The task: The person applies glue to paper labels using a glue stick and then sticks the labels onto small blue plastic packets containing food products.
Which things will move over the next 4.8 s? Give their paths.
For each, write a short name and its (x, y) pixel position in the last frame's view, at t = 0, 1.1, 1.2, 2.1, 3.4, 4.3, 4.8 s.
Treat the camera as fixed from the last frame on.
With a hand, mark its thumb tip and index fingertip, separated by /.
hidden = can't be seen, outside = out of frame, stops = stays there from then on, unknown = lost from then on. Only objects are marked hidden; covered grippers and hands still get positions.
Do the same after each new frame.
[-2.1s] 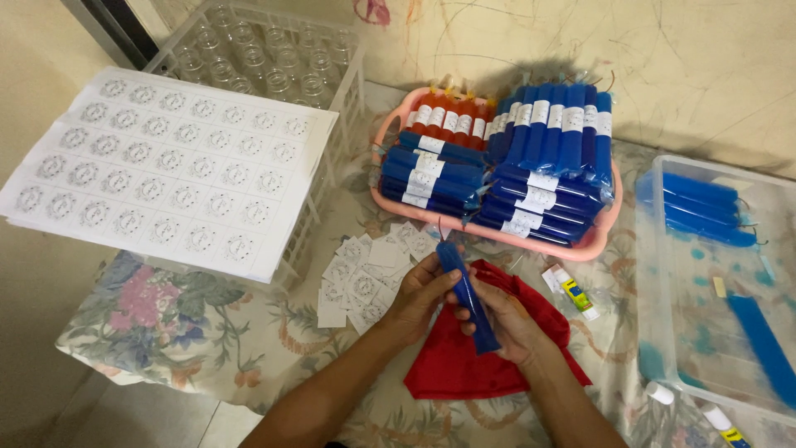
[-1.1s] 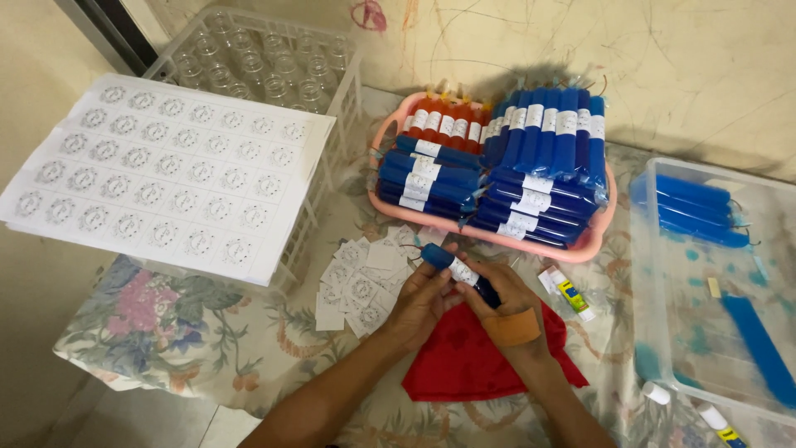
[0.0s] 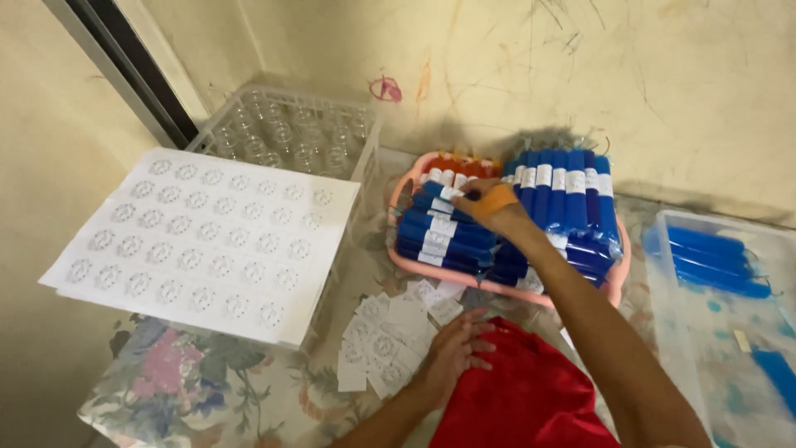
unlabelled blue packet: (719, 283) (719, 283) (719, 283) (719, 283) outside (581, 353) (539, 394)
left hand: (471, 321)/(483, 311) (470, 317)/(485, 308) (470, 316)/(486, 308) (462, 308)/(479, 299) (467, 313)/(483, 306) (478, 331)/(483, 305) (481, 342)/(483, 319)
right hand: (453, 199)/(461, 190) (468, 175)/(463, 172) (492, 171)/(484, 164) (701, 285)/(692, 263) outside (634, 332)/(625, 323) (598, 393)/(601, 378)

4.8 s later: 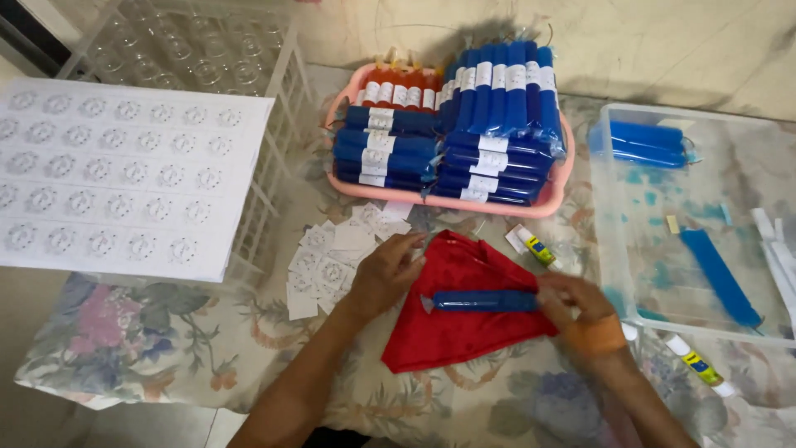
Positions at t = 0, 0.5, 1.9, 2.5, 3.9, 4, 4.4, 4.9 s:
unlabelled blue packet: (485, 301) (515, 317) stops
red cloth: (464, 305) (467, 305) (465, 341) stops
left hand: (426, 260)/(427, 237) (438, 259)/(438, 254) (453, 328)/(470, 310) (439, 318)/(457, 307) (460, 324)/(465, 306) (453, 323)/(460, 305) (462, 322)/(468, 305) (462, 323)/(465, 306)
right hand: (538, 292)/(541, 278) (508, 264)/(508, 255) (501, 326)/(492, 311) (508, 329)/(500, 308) (478, 330)/(478, 312) (493, 326)/(491, 308) (478, 329)/(479, 312) (483, 328)/(482, 310)

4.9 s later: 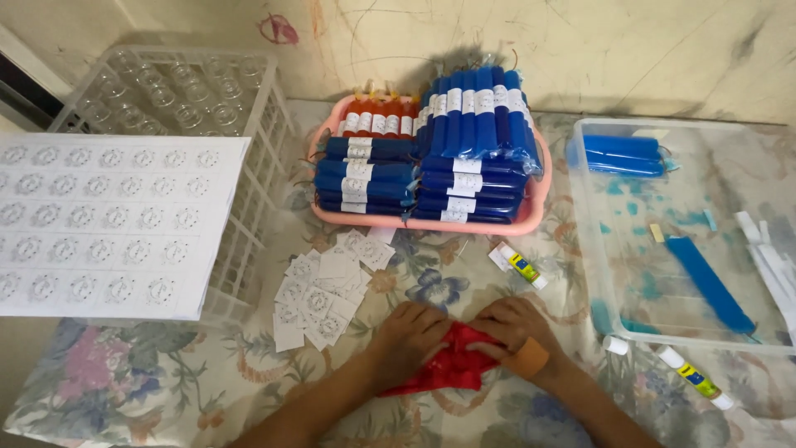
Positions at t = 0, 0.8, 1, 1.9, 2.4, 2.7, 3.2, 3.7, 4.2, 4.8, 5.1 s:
unlabelled blue packet: hidden hidden hidden (490, 337) (490, 337) (490, 337) (479, 331) (470, 322) (478, 334) stops
red cloth: (448, 357) (444, 357) (442, 359) (451, 319) (453, 316) (469, 331) (461, 345) (466, 337) stops
yellow and white glue stick: (522, 266) (522, 266) (522, 266) (522, 266) (522, 266) (522, 266) (522, 266) (522, 266) (517, 257) (529, 253) (547, 250)
left hand: (448, 341)/(450, 324) (436, 346)/(438, 320) (430, 347)/(438, 320) (420, 260)/(422, 237) (442, 339)/(460, 339) (415, 339)/(418, 347) (430, 317)/(429, 286) (427, 318)/(428, 285) (391, 272)/(394, 256) (345, 260)/(345, 242) (331, 246)/(335, 239)
right hand: (470, 344)/(469, 327) (473, 350)/(468, 323) (477, 350)/(466, 329) (524, 320)/(508, 308) (520, 315)/(513, 299) (545, 343)/(544, 350) (469, 312)/(465, 291) (463, 319)/(458, 311) (521, 264)/(529, 245) (529, 259)/(541, 240) (552, 243)/(551, 231)

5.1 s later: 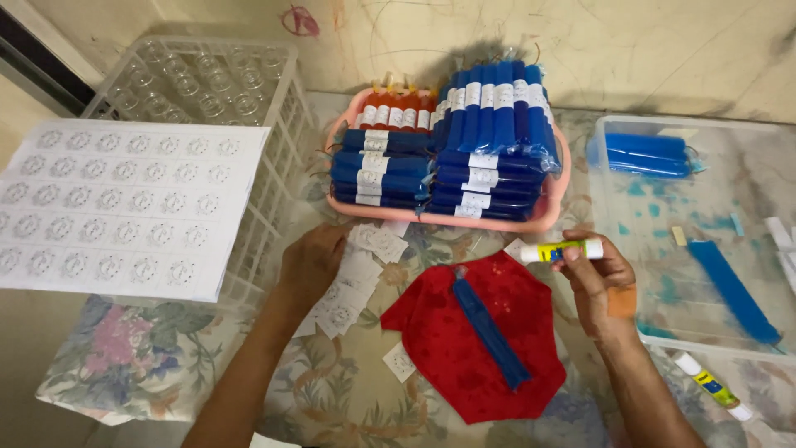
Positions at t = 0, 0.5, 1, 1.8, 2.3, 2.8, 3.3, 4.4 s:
yellow and white glue stick: (562, 251) (555, 219) (546, 228) (501, 278) (529, 262) (505, 270) (494, 280) (541, 239)
small white paper label: (359, 236) (383, 228) (377, 214) (474, 264) (477, 249) (489, 240) (480, 239) (505, 236)
left hand: (346, 239)/(350, 233) (371, 210)/(379, 201) (368, 203)/(373, 202) (460, 249)/(470, 221) (461, 239)/(483, 220) (477, 218)/(510, 208) (471, 222)/(471, 206) (493, 243)/(502, 214)
right hand: (568, 245)/(568, 232) (586, 208)/(556, 195) (574, 209)/(540, 205) (484, 263)/(488, 262) (520, 244)/(517, 253) (492, 265)/(495, 230) (479, 275)/(491, 225) (534, 246)/(552, 234)

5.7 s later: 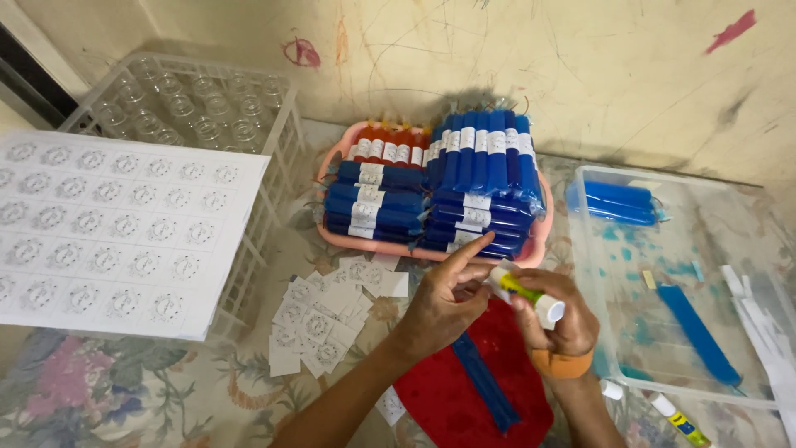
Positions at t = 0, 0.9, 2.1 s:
small white paper label: (500, 281) (513, 270) (491, 273)
left hand: (493, 292)/(493, 232) (499, 290)/(493, 235) (489, 280)/(506, 265)
right hand: (520, 296)/(548, 278) (522, 283)/(518, 284) (523, 294)/(542, 288)

